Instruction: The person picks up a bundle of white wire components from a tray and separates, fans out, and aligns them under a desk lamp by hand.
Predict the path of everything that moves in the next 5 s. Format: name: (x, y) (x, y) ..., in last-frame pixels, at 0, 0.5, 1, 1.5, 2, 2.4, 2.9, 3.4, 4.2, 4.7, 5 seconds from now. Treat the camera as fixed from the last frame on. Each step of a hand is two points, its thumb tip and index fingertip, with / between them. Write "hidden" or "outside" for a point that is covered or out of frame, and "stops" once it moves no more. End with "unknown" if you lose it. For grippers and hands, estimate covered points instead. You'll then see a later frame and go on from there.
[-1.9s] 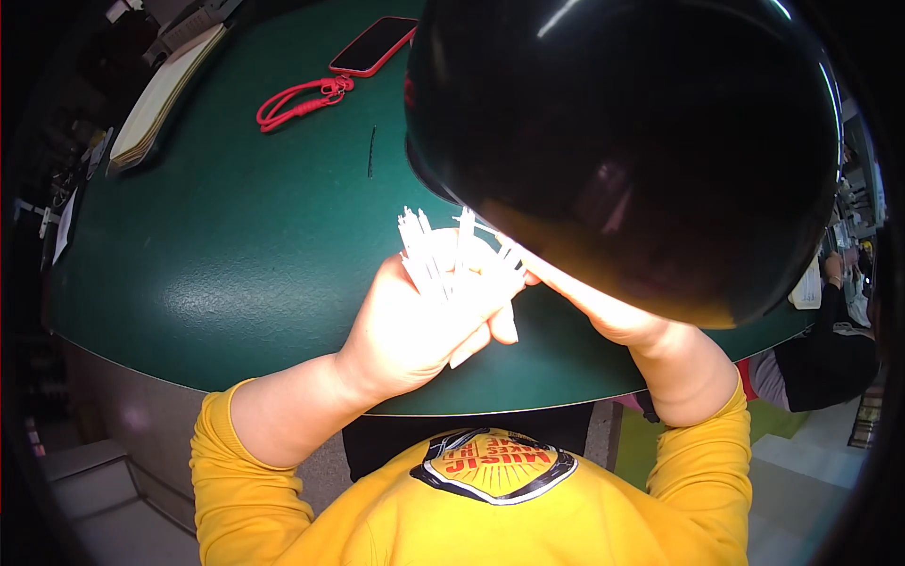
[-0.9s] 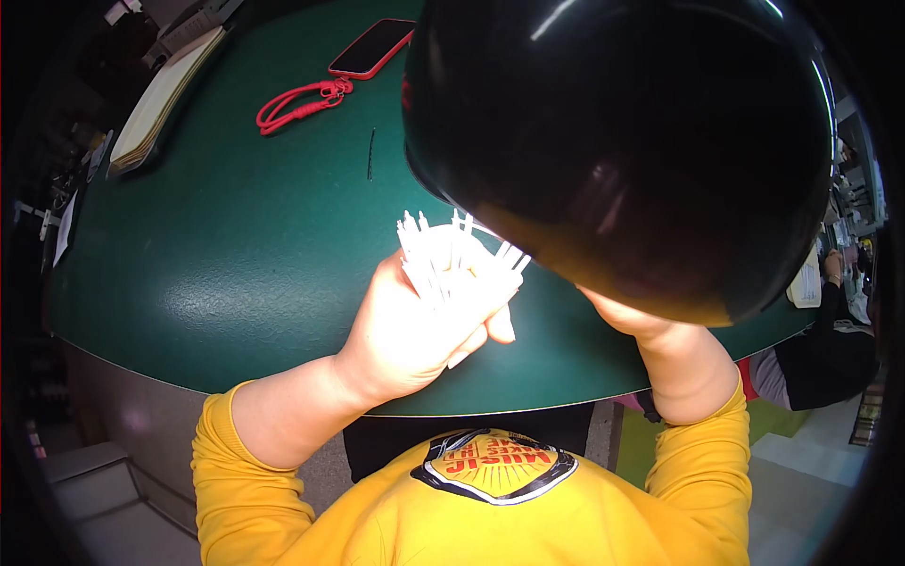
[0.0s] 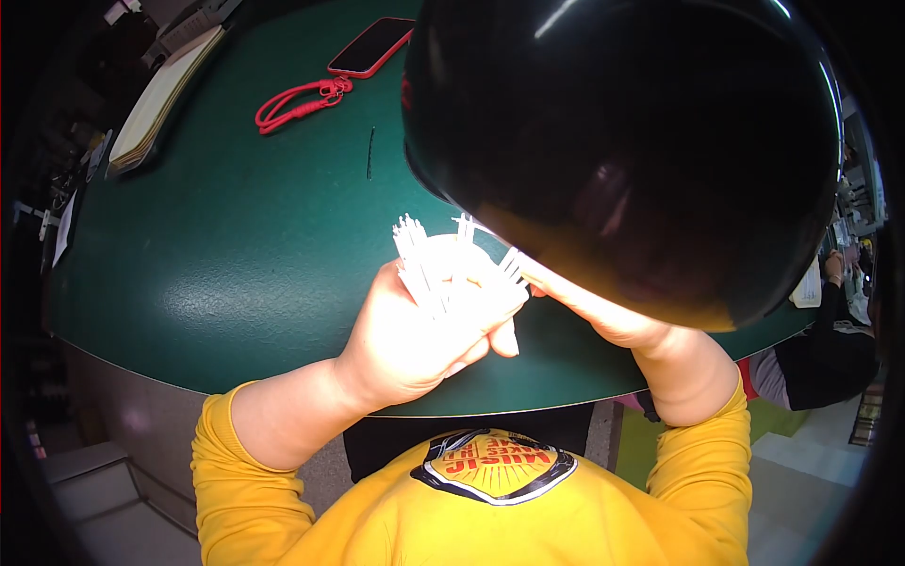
bundle of white wire components: (452, 272) (452, 275) (458, 280) (455, 279) (456, 279) (471, 275) (517, 279) (489, 264) (498, 265) (504, 273) (557, 273)
left hand: (504, 302)/(507, 303) (511, 310)/(507, 309) (509, 310)/(522, 304) (505, 306)/(513, 309) (503, 306)/(515, 305) (503, 289)/(523, 311) (509, 298)/(533, 327) (515, 288)/(505, 300) (512, 292)/(512, 307) (506, 289)/(531, 319) (526, 304)/(533, 335)
right hand: (539, 278)/(532, 249) (559, 265)/(544, 224) (566, 280)/(553, 246) (565, 243)/(552, 211) (529, 284)/(519, 253) (532, 305)/(523, 283) (572, 217)/(497, 206) (529, 257)/(514, 263) (532, 274)/(514, 268) (530, 262)/(505, 267) (579, 220)/(518, 218)

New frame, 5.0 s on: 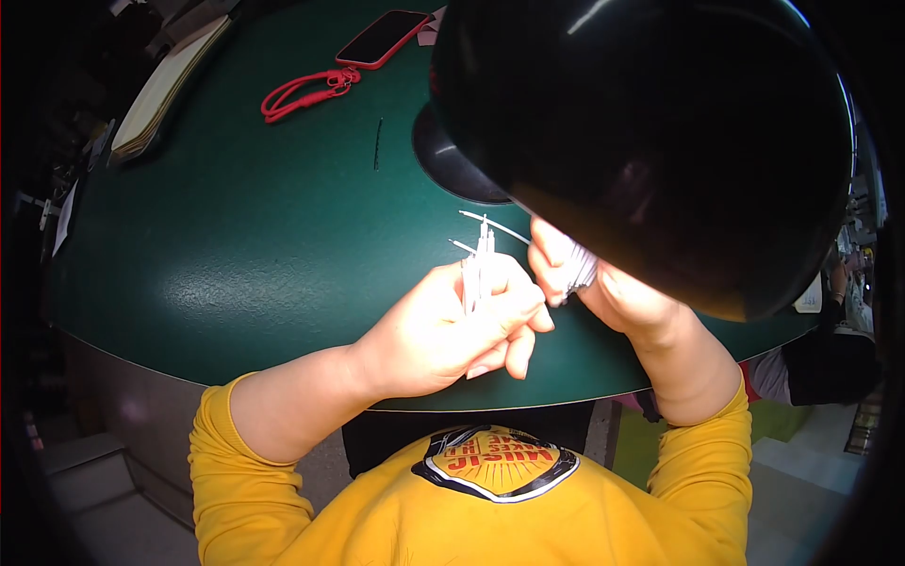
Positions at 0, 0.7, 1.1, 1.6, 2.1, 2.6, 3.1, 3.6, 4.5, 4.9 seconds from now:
bundle of white wire components: (566, 267) (534, 243) (524, 255) (527, 258) (573, 271) (565, 258) (571, 249) (576, 255) stops
left hand: (534, 298)/(540, 330) (508, 274)/(507, 281) (511, 270)/(527, 290) (518, 283)/(528, 296) (517, 285)/(528, 319) (549, 331)/(562, 353) (530, 306)/(546, 299) (531, 303)/(557, 310) (525, 304)/(531, 296) (516, 298)/(529, 295)
right hand: (588, 215)/(526, 212) (582, 238)/(526, 201) (543, 251)/(519, 219) (544, 245)/(519, 244) (596, 205)/(532, 219) (530, 288)/(518, 287) (551, 251)/(542, 249) (550, 266)/(532, 240) (549, 272)/(544, 257) (538, 270)/(533, 258)

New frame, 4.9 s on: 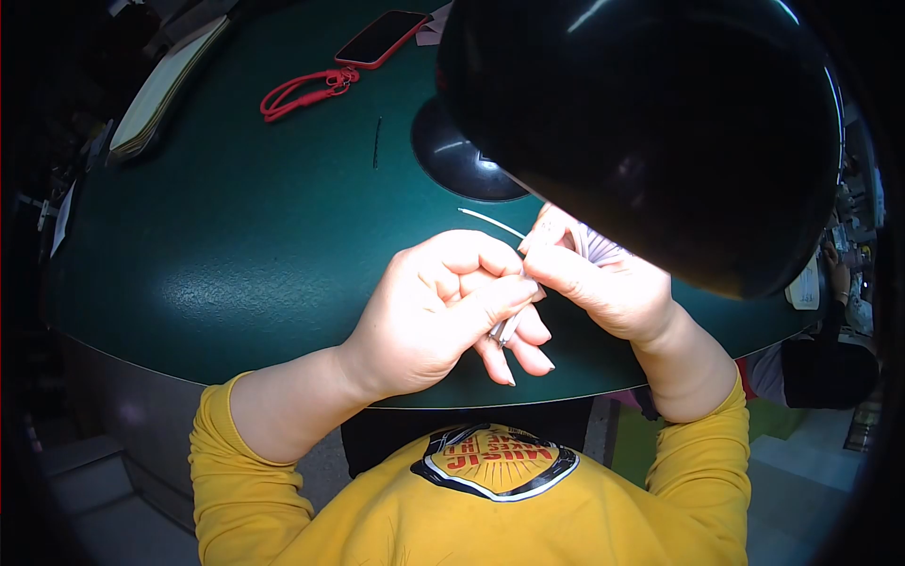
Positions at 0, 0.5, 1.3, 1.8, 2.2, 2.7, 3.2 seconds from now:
bundle of white wire components: (580, 248) (583, 255) (538, 261) (590, 259) (594, 258) hidden hidden
left hand: (518, 289)/(530, 287) (517, 285)/(533, 293) (520, 296)/(523, 300) (521, 297)/(529, 298) (525, 293)/(542, 301) (534, 322)/(553, 324) (538, 315)/(540, 317)
right hand: (538, 263)/(534, 252) (549, 264)/(541, 251) (579, 241)/(549, 221) (559, 276)/(555, 245) (560, 272)/(545, 244) (619, 209)/(594, 192) (614, 96)/(646, 107)

